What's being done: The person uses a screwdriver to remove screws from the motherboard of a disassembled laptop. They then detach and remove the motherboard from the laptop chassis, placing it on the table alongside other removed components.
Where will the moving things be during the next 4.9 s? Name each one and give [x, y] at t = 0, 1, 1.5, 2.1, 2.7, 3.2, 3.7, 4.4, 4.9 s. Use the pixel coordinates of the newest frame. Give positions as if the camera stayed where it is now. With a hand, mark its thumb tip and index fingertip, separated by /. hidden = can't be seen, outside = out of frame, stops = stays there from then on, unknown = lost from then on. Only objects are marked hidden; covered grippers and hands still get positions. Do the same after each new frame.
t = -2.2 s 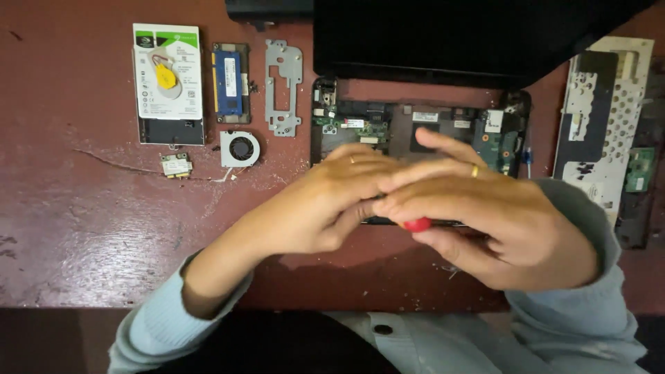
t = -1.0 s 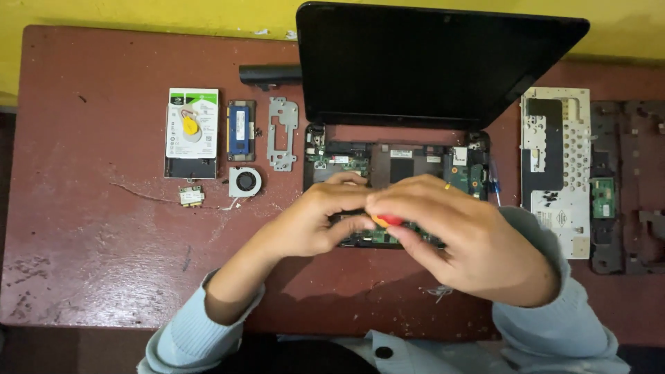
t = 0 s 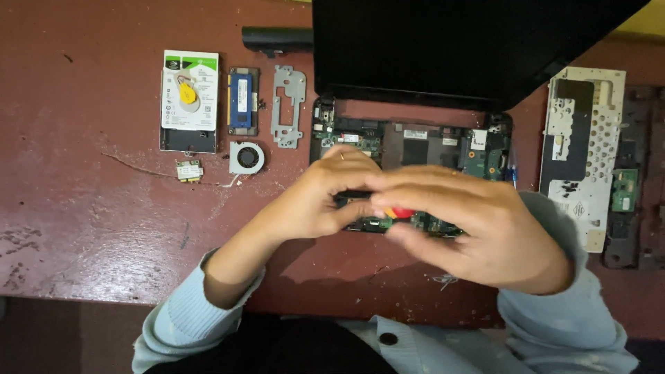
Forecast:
yellow screwdriver with red cap: [395, 212] [391, 205] [397, 183] [450, 195] [479, 189] [477, 170] [502, 174] [483, 190] [434, 197]
left hand: [385, 216]/[399, 190] [383, 213]/[390, 197] [359, 207]/[375, 168] [368, 205]/[374, 182] [291, 193]/[287, 197] [170, 184]/[172, 188] [171, 183]/[166, 178] [217, 213]/[200, 196] [354, 247]/[353, 211]
right hand: [392, 233]/[376, 204] [409, 208]/[372, 194] [403, 192]/[394, 158] [467, 210]/[491, 179] [503, 187]/[525, 170] [514, 162]/[506, 150] [500, 208]/[506, 157] [503, 185]/[512, 176] [450, 227]/[475, 192]

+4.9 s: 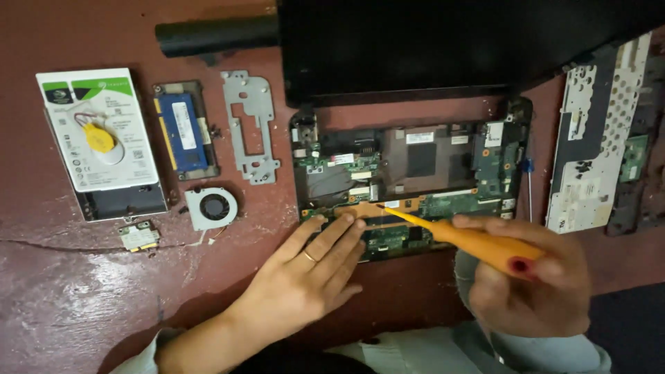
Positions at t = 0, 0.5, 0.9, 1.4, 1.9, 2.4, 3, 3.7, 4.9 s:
yellow screwdriver with red cap: [468, 240] [448, 234] [446, 239] [429, 242] [421, 267] [444, 285] [443, 274] [439, 259] [448, 256]
left hand: [368, 284]/[361, 245] [359, 269]/[359, 239] [358, 269]/[359, 241] [355, 268]/[357, 244] [355, 251]/[367, 229] [436, 269]/[416, 240] [431, 296]/[432, 254] [420, 264]/[435, 218] [416, 262]/[435, 229]
right hand: [485, 265]/[537, 256] [469, 259]/[502, 244] [469, 266]/[492, 241] [432, 299]/[454, 263] [443, 298]/[404, 307] [435, 304]/[424, 270] [450, 292]/[440, 269] [460, 285]/[440, 268] [472, 269]/[463, 229]

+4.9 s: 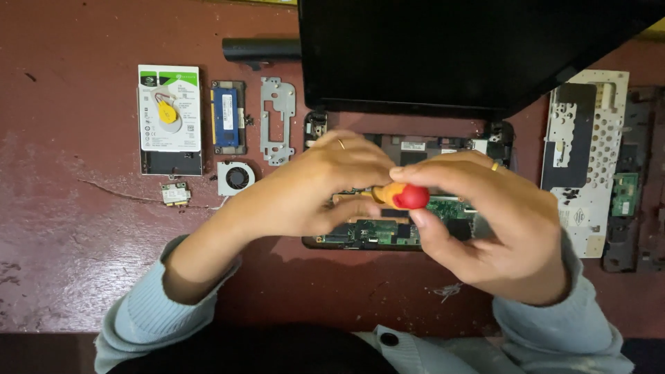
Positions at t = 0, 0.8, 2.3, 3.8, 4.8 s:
yellow screwdriver with red cap: [395, 195] [394, 200] [430, 220] [425, 234] [418, 241]
left hand: [385, 225]/[402, 197] [387, 222]/[397, 193] [250, 215]/[251, 219] [319, 256]/[327, 229] [319, 251]/[329, 229]
right hand: [412, 207]/[407, 174] [395, 212]/[393, 175] [447, 226]/[467, 186] [447, 273]/[466, 208] [430, 267]/[440, 217]

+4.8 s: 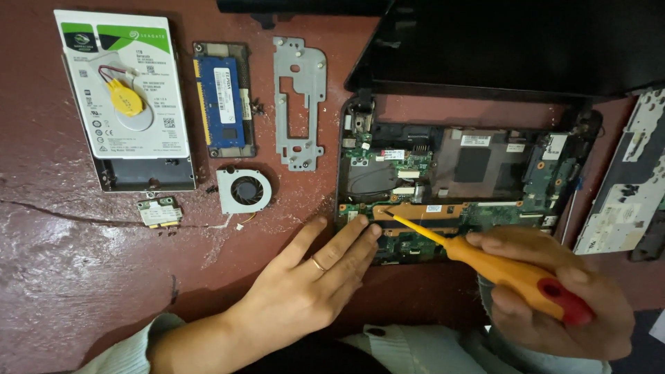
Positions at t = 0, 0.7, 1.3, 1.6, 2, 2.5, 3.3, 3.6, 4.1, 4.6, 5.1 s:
yellow screwdriver with red cap: [486, 265] [453, 285] [441, 256] [447, 282] [485, 326] [472, 301] [475, 295] [472, 303] [481, 300] [481, 307] [482, 290]
left hand: [365, 274]/[375, 247] [364, 273]/[376, 246] [365, 276]/[375, 257] [426, 290]/[476, 260] [473, 335]/[465, 270] [457, 321]/[463, 259] [453, 309]/[481, 247] [454, 320]/[473, 249] [438, 275]/[456, 256] [446, 279]/[450, 250] [378, 237]/[393, 199]
right hand: [493, 289]/[531, 251] [532, 355]/[489, 291] [479, 297]/[465, 286] [465, 314]/[464, 294] [494, 368]/[493, 339] [469, 337]/[494, 300] [494, 323]/[497, 290] [486, 330]/[486, 306] [504, 323]/[504, 304] [500, 366]/[481, 292] [504, 308]/[497, 294]

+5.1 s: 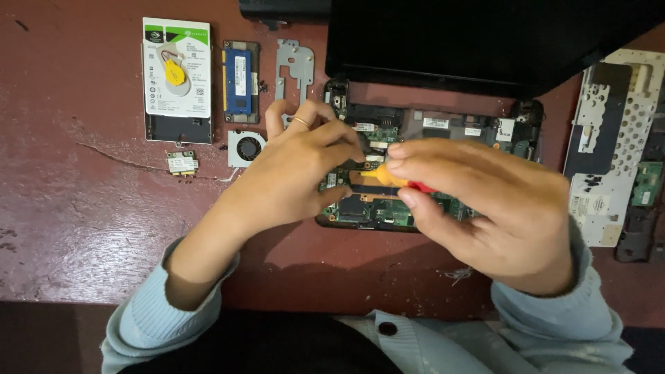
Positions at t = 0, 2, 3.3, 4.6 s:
yellow screwdriver with red cap: [393, 178] [658, 265] [551, 210] [551, 210]
copper heatsink plate with black stripe: [384, 188] [384, 188] [402, 186] [234, 204]
left hand: [347, 194]/[357, 157] [321, 204]/[322, 184] [390, 186]/[370, 171] [228, 211]/[210, 199]
right hand: [405, 184]/[394, 166] outside [564, 196]/[579, 183] [404, 213]/[410, 206]

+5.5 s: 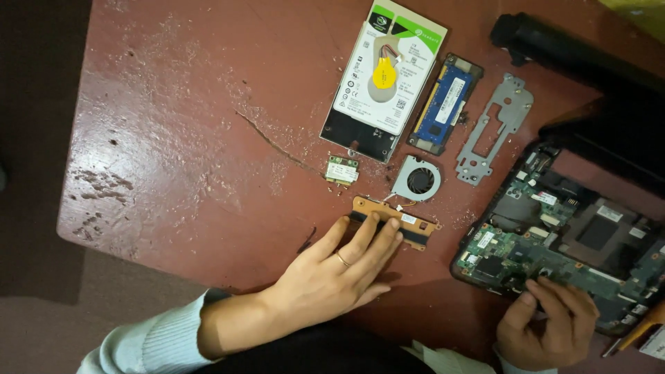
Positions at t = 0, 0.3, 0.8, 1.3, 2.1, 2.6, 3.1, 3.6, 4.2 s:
copper heatsink plate with black stripe: [393, 222] [392, 217] [387, 213] [390, 215] [484, 227] stops
left hand: [393, 285]/[399, 235] [394, 280]/[400, 227] [391, 279]/[396, 224] [391, 277]/[393, 228] [516, 290]/[574, 234] [465, 296]/[548, 214] [464, 294]/[518, 202] [476, 286]/[517, 201] [473, 298]/[541, 212]
right hand: [534, 290]/[531, 284] [531, 288]/[528, 282] [534, 287]/[530, 283] [537, 292]/[530, 285] outside [635, 332]/[629, 321] [574, 325]/[622, 311] [565, 332]/[632, 318] [593, 335]/[632, 320]

